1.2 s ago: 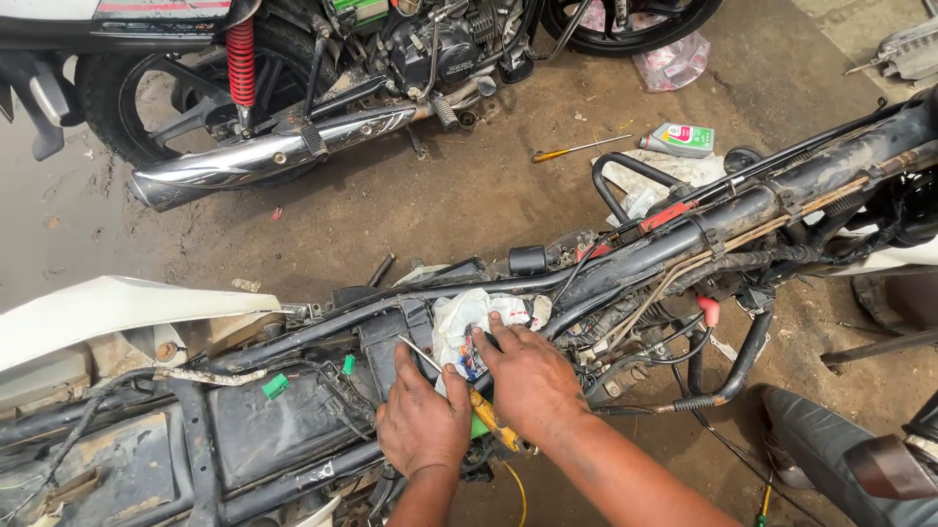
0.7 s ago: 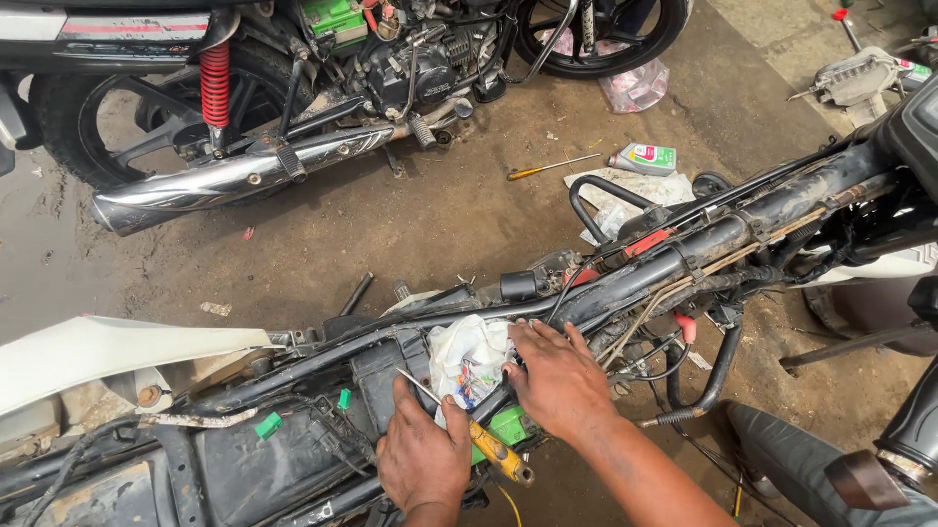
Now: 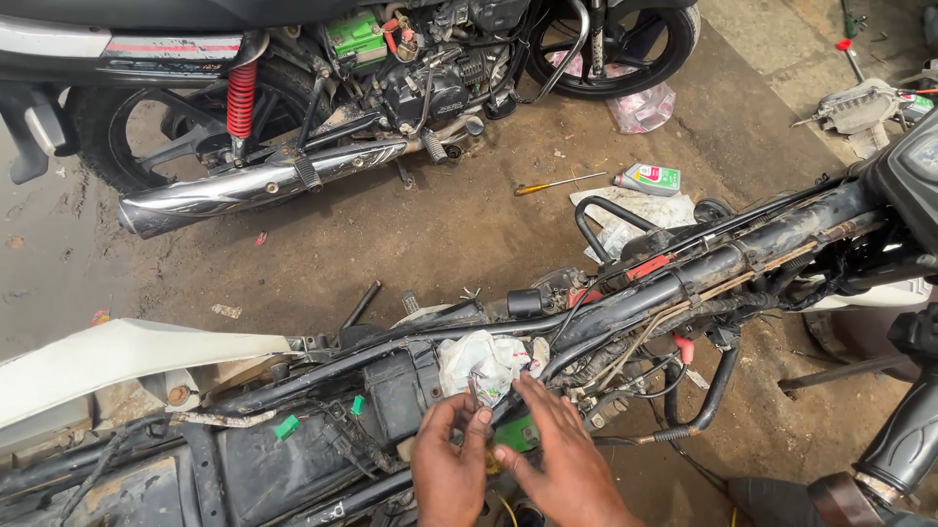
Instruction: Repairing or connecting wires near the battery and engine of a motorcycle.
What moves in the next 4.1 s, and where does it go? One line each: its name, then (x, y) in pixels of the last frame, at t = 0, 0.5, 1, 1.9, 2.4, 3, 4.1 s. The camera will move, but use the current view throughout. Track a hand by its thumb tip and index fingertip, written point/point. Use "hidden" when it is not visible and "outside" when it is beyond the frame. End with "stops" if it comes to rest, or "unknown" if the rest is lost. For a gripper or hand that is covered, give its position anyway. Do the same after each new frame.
screwdriver with thick yellow handle: (485, 439) (615, 366) (584, 389) (573, 380) (579, 369) (607, 423) (549, 414)
left hand: (485, 414)/(478, 405) (548, 400)/(511, 334) (554, 386)/(525, 329) (556, 334)/(546, 310) (559, 332)/(550, 311) (578, 404)/(603, 383) (529, 400)/(543, 385)
right hand: (503, 446)/(525, 373) (620, 389)/(638, 353) (583, 424)/(599, 381) (562, 395)/(580, 374) (576, 388)/(583, 349) (632, 430)/(609, 411) (699, 330)/(693, 329)

